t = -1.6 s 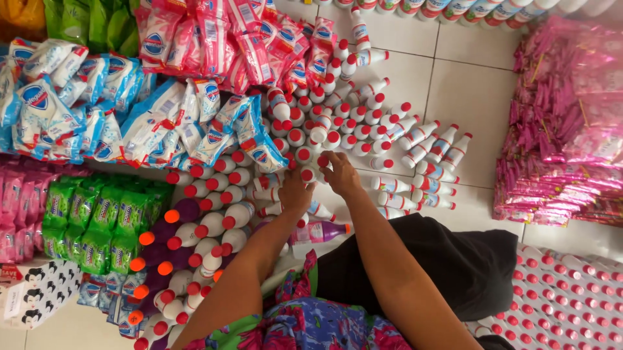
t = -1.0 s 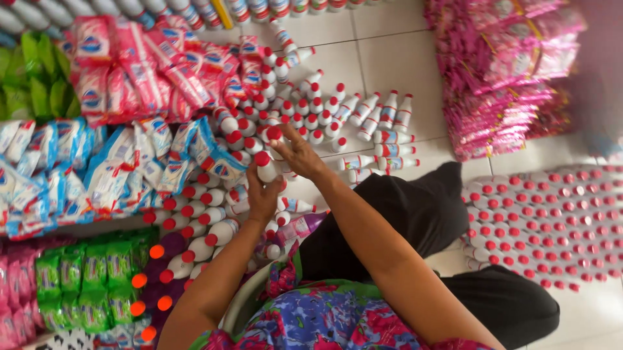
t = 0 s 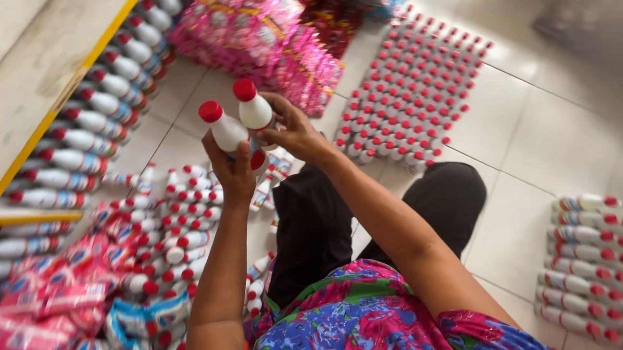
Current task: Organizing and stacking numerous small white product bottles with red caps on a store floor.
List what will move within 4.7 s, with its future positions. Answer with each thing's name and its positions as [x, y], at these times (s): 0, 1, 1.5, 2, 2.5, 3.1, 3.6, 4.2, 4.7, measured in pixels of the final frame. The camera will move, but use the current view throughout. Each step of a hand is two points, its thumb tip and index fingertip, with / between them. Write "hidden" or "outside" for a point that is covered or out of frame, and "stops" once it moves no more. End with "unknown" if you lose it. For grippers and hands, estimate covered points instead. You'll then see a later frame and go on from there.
white bottle with red cap: [229, 132] [616, 86] outside [621, 165] [608, 176] [611, 181] [610, 184] outside hidden
white bottle with red cap: [255, 110] outside outside outside [614, 192] outside outside outside hidden
left hand: [242, 144]/[220, 125] [568, 117]/[592, 82] [573, 147]/[611, 128] [583, 176]/[615, 167] [576, 186]/[599, 178] [587, 189]/[583, 176] [588, 191]/[581, 179] [520, 132]/[521, 130] [397, 58]/[392, 47]
right hand: [257, 137]/[254, 95] [580, 117]/outside [583, 149]/[618, 157] [572, 183]/[597, 199] [563, 192]/[582, 207] [587, 191]/[592, 211] [583, 194]/[593, 211] [539, 159]/[541, 168] [530, 107]/[537, 105]

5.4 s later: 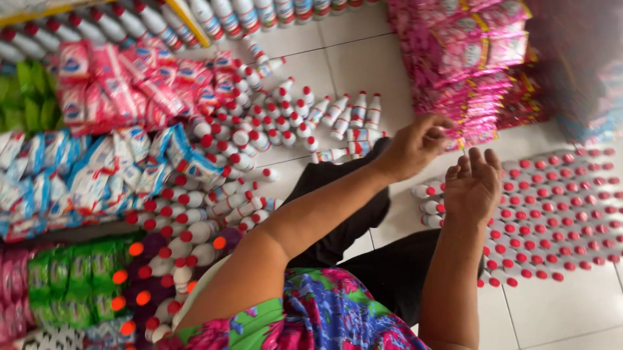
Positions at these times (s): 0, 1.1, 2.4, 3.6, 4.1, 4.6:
white bottle with red cap: hidden [195, 123] [188, 112] [281, 107] outside outside
white bottle with red cap: hidden hidden [219, 103] [311, 117] outside outside
left hand: [449, 142]/[451, 125] [232, 142]/[206, 132] [233, 132]/[214, 120] [311, 136]/[303, 99] [470, 243]/[499, 206] outside
right hand: [486, 165]/[492, 150] [241, 109]/[241, 94] [231, 116]/[239, 102] [312, 137]/[333, 100] [480, 255]/[547, 257] outside

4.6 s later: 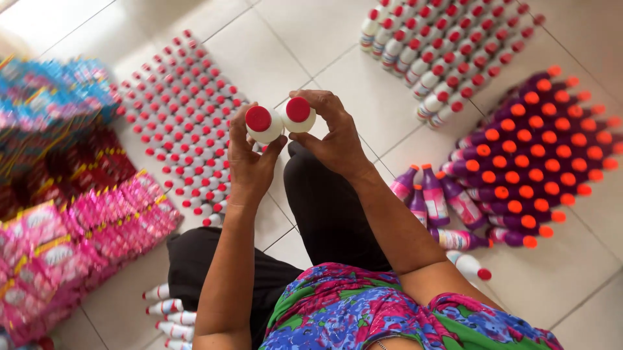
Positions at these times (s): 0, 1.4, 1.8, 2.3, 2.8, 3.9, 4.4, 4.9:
white bottle with red cap: [263, 124] [333, 128] [340, 122] [347, 109] [353, 93] [424, 106] [424, 106] hidden
white bottle with red cap: [299, 115] [364, 88] [371, 83] [376, 78] [380, 64] [412, 77] hidden hidden
left hand: [285, 138]/[254, 106] [345, 106]/[347, 84] [354, 99]/[350, 74] [359, 86]/[351, 75] [363, 74]/[356, 58] [152, 158]/[148, 146] [91, 252]/[78, 243] outside
right hand: [291, 138]/[293, 96] [350, 104]/[367, 91] [356, 99]/[379, 91] [363, 88]/[374, 91] [366, 78]/[373, 77] [324, 70]/[327, 65] [94, 171]/[92, 159] outside

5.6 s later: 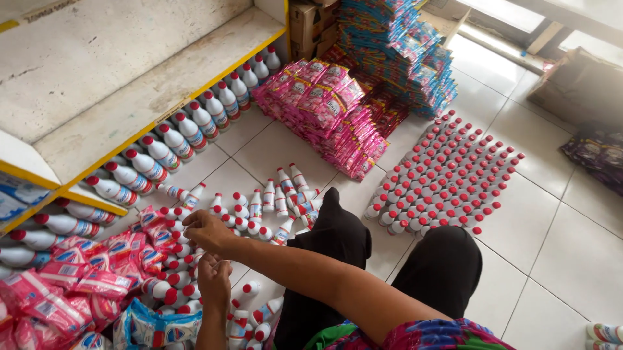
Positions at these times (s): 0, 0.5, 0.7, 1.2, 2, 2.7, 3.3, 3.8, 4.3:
white bottle with red cap: hidden hidden hidden hidden hidden hidden hidden [201, 258] [194, 271]
left hand: [226, 257]/[221, 251] [241, 266]/[232, 261] [241, 264]/[231, 259] [218, 275]/[194, 272] [208, 272]/[199, 265] [222, 264]/[213, 255] [216, 272]/[199, 263] [206, 268]/[195, 257] [199, 258]/[196, 256]
right hand: [187, 233]/[186, 223] [228, 226]/[227, 221] [223, 231]/[221, 228] [235, 253]/[232, 246] [238, 264]/[233, 256] [239, 262]/[233, 253] [249, 284]/[214, 246] [235, 291]/[204, 249] [235, 291]/[202, 260]

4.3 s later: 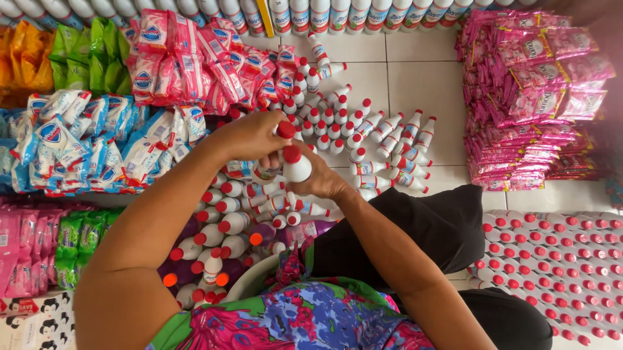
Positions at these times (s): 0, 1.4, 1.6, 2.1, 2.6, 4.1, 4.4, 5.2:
white bottle with red cap: [276, 148] [370, 153] [423, 172] [601, 312] outside outside outside outside
white bottle with red cap: [296, 165] [384, 175] [429, 196] [557, 327] outside outside outside outside
left hand: [289, 142]/[285, 137] [386, 173]/[394, 137] [439, 198]/[462, 158] outside outside outside outside [613, 262]/[619, 262]
right hand: [290, 190]/[283, 144] [383, 180]/[403, 155] [437, 203]/[467, 186] outside outside outside outside outside

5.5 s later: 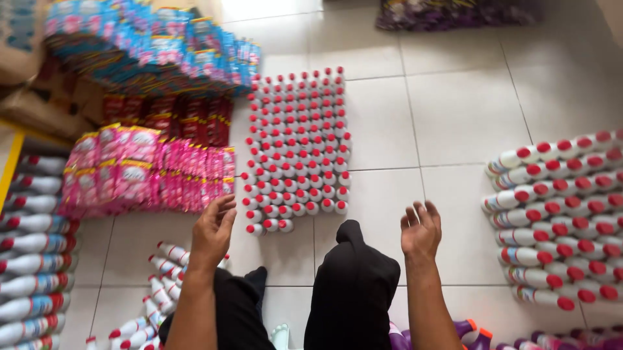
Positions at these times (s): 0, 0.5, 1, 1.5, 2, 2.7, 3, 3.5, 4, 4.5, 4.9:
left hand: [235, 211]/[233, 197] [176, 267]/[173, 253] outside outside outside outside outside outside outside outside outside
right hand: [421, 208]/[428, 201] [260, 200]/[262, 187] outside outside outside outside outside outside outside outside outside

